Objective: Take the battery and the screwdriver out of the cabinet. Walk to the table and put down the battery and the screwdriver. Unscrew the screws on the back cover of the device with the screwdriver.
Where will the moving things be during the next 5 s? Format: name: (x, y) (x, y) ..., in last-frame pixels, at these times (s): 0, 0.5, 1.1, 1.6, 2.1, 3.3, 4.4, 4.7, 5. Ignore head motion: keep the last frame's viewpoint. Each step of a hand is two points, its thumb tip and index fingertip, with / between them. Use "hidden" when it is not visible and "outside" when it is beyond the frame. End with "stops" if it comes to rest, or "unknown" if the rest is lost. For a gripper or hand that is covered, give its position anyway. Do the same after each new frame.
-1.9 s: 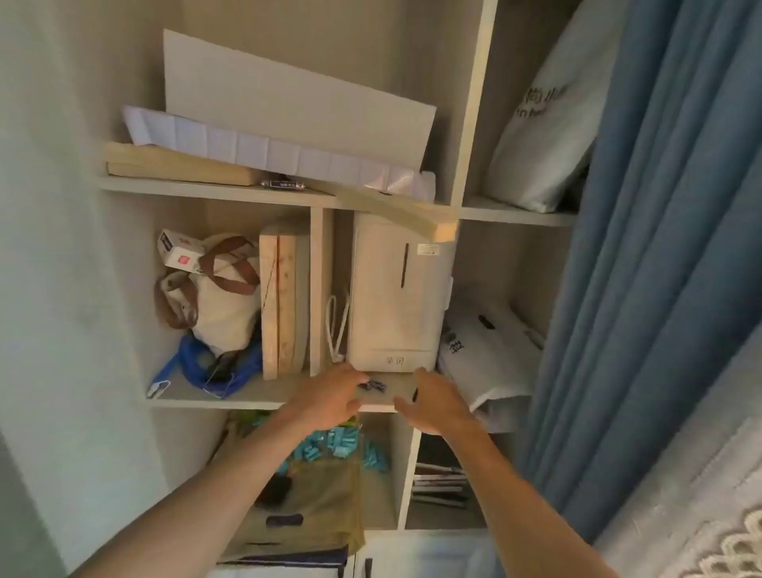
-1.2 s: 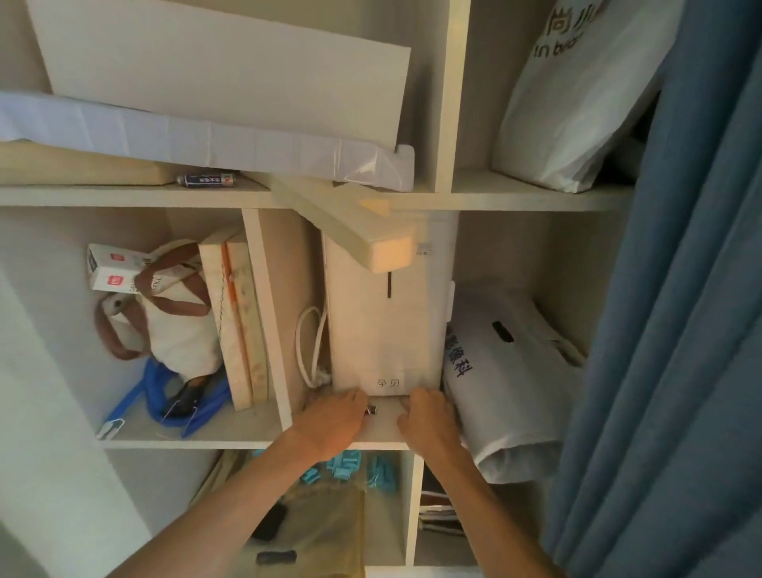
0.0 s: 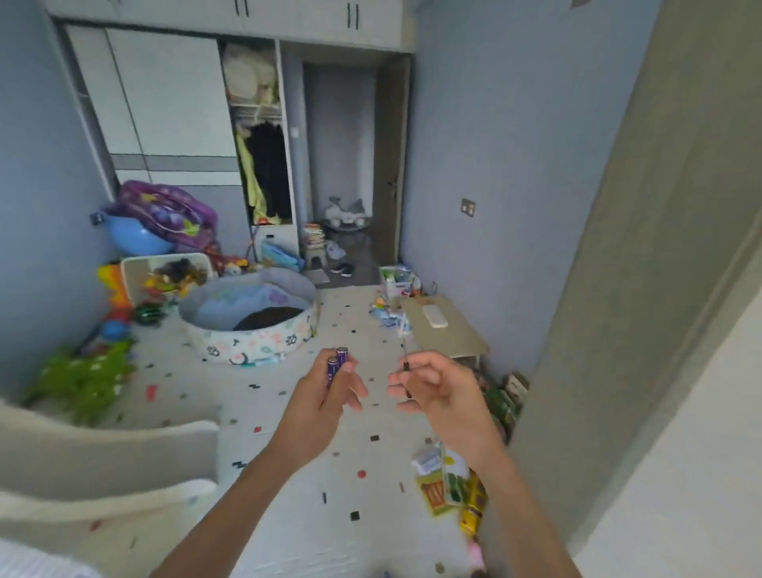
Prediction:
small black screwdriver: (406, 365) (288, 266) (282, 210) (306, 190) (355, 185) (431, 250) (427, 309) (435, 311) (437, 317)
blue AA battery: (332, 367) (254, 279) hidden hidden hidden hidden (415, 308) stops
blue AA battery: (342, 360) (259, 273) hidden hidden hidden hidden (416, 307) stops
left hand: (346, 363)/(354, 369) (262, 273)/(267, 282) (258, 216)/(263, 224) (291, 189)/(292, 196) (347, 184)/(348, 186) (424, 243)/(424, 248) (413, 307)/(418, 308) (417, 305)/(424, 305) (426, 312)/(441, 310)
right hand: (408, 378)/(404, 369) (289, 278)/(285, 276) (283, 215)/(283, 218) (304, 194)/(306, 196) (354, 190)/(355, 190) (427, 251)/(428, 251) (425, 311)/(426, 310) (435, 312)/(434, 311) (436, 318)/(436, 316)

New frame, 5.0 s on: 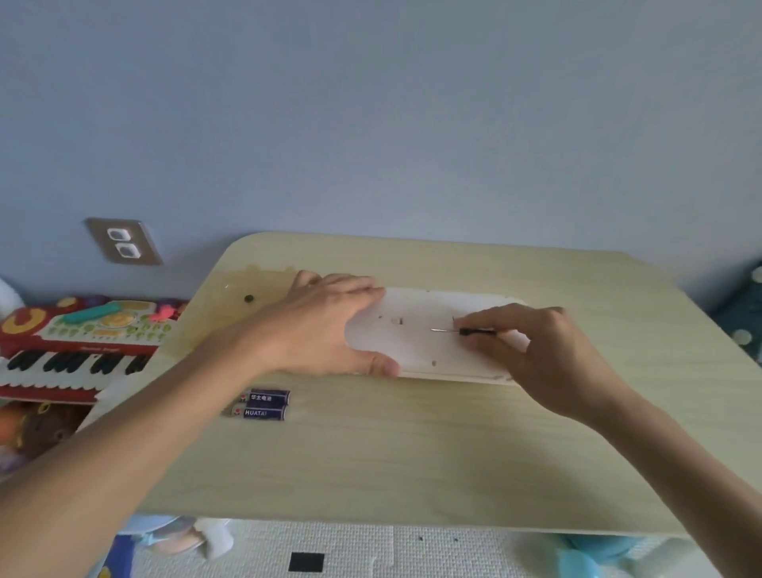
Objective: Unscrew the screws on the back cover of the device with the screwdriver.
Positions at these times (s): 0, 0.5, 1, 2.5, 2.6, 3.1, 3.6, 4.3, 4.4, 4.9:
small black screwdriver: (463, 331) (457, 354) (449, 372) (418, 362) (423, 361) (426, 368) (428, 366) (426, 363) (429, 361) (569, 307)
white plastic toy device: (429, 334) (451, 397) stops
left hand: (402, 371)/(385, 286) (405, 452)/(401, 330) (405, 453)/(403, 338) (410, 451)/(404, 350) (408, 451)/(402, 346) (409, 451)/(402, 340) (407, 451)/(402, 338) (406, 450)/(403, 339) (407, 451)/(403, 341) (399, 452)/(404, 335)
right hand: (477, 338)/(458, 328) (487, 348)/(472, 338) (477, 358)/(467, 365) (422, 327)/(428, 342) (447, 323)/(434, 349) (439, 332)/(440, 351) (424, 338)/(440, 341) (460, 328)/(439, 345) (460, 320)/(452, 345) (583, 301)/(578, 302)

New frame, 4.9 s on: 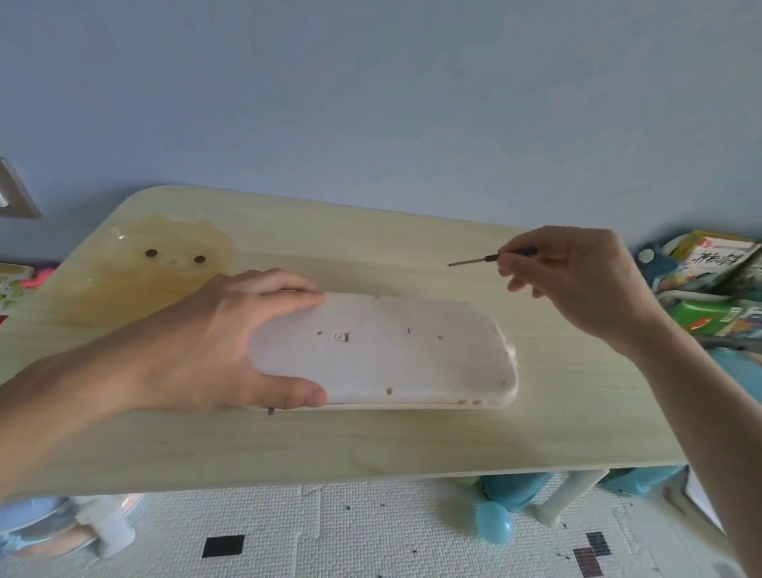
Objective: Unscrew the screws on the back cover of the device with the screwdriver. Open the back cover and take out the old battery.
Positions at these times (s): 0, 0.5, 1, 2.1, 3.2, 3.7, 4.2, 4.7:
small black screwdriver: (491, 257) (502, 311) (498, 312) (498, 312) (498, 312) (498, 312) hidden hidden
white battery cover: (380, 337) (380, 337) (380, 337) (369, 335) (379, 336) (374, 331) (409, 248) (396, 283)
left hand: (318, 405)/(331, 293) (311, 402)/(326, 298) (319, 405)/(329, 291) (322, 406)/(340, 309) (319, 404)/(332, 294) stops
right hand: (504, 260)/(500, 261) (511, 317)/(510, 315) (503, 305)/(500, 296) (339, 347)/(332, 344) (362, 341)/(337, 338) (346, 336)/(345, 326) (391, 265)/(393, 233) (384, 292)/(379, 270)

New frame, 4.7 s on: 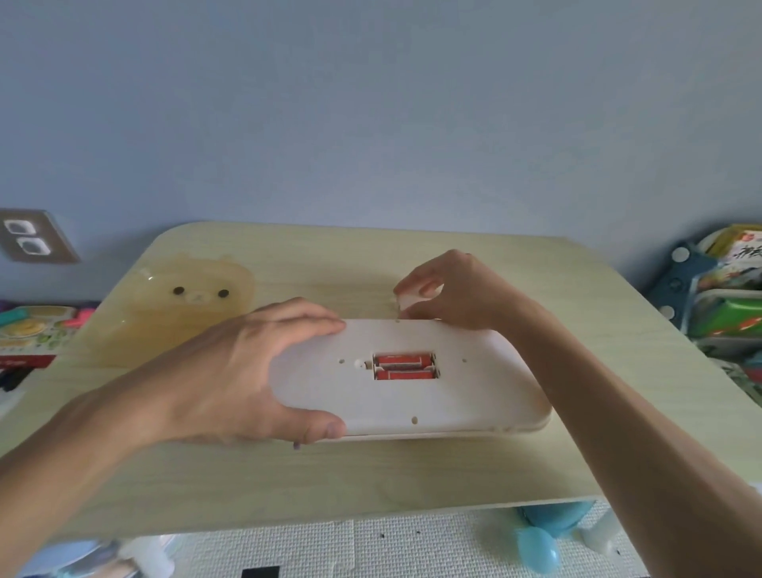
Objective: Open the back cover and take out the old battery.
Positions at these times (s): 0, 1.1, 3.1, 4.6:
red AA battery: (404, 360) (405, 361) (208, 340) (204, 329)
left hand: (345, 439)/(354, 320) (420, 385)/(433, 370) (210, 345)/(226, 330) (433, 392)/(429, 381)
right hand: (405, 313)/(399, 291) (475, 450)/(434, 326) (479, 458)/(428, 337) (475, 453)/(426, 333)

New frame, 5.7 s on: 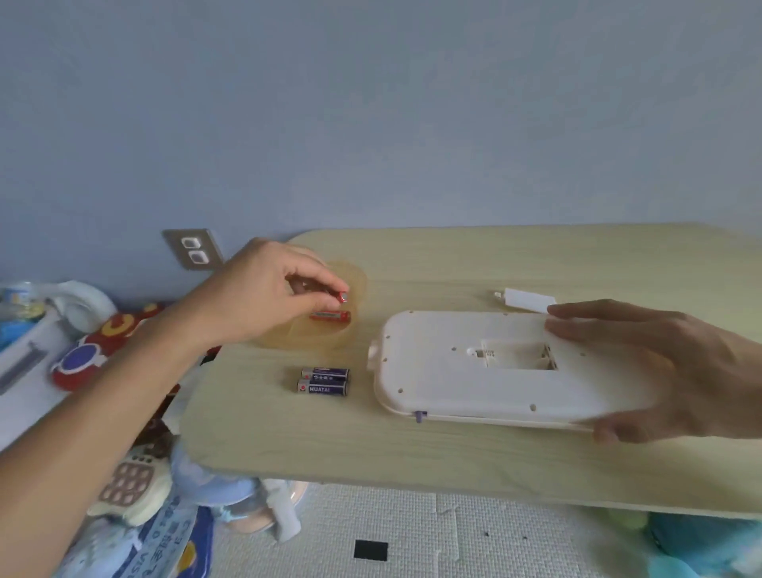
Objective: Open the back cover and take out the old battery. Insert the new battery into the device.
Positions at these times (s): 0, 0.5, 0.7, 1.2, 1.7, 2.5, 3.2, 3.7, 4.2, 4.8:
blue AA battery: (321, 389) (321, 389) (321, 389) (322, 386) (307, 381) (490, 329) (503, 341) (513, 350) stops
blue AA battery: (325, 374) (325, 374) (325, 374) (325, 374) (325, 374) (325, 374) (325, 374) (325, 374) (329, 364) (504, 345)

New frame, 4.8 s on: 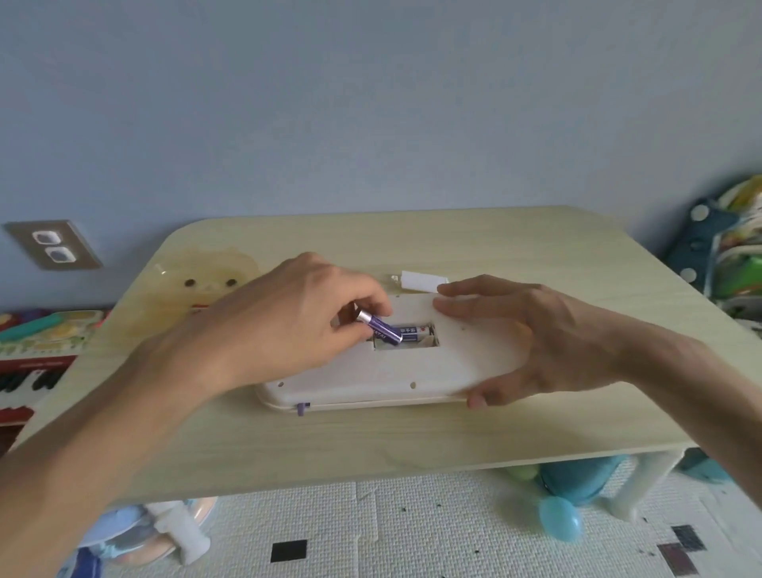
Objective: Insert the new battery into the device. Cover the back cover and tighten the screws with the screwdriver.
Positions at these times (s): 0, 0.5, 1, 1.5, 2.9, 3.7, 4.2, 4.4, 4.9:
small black screwdriver: hidden hidden hidden hidden hidden hidden (536, 297) (533, 270) (405, 303)
blue AA battery: (380, 327) (410, 342) (418, 340) (391, 342) (391, 342) hidden hidden hidden hidden
white battery cover: (421, 281) (421, 281) (421, 281) (424, 282) (402, 326) (401, 331) stops
left hand: (370, 324)/(387, 319) (409, 342)/(413, 335) (415, 347)/(381, 380) (350, 412)/(366, 316) (350, 400)/(364, 315) (348, 408)/(376, 331) (325, 412)/(335, 289) (331, 410)/(336, 290) (335, 409)/(336, 286)
right hand: (476, 411)/(429, 301) (479, 411)/(430, 305) (473, 409)/(430, 303) (426, 283)/(422, 259) (412, 341)/(403, 318) (432, 326)/(420, 320) (553, 302)/(552, 300) (556, 275)/(549, 279) (441, 283)/(424, 281)

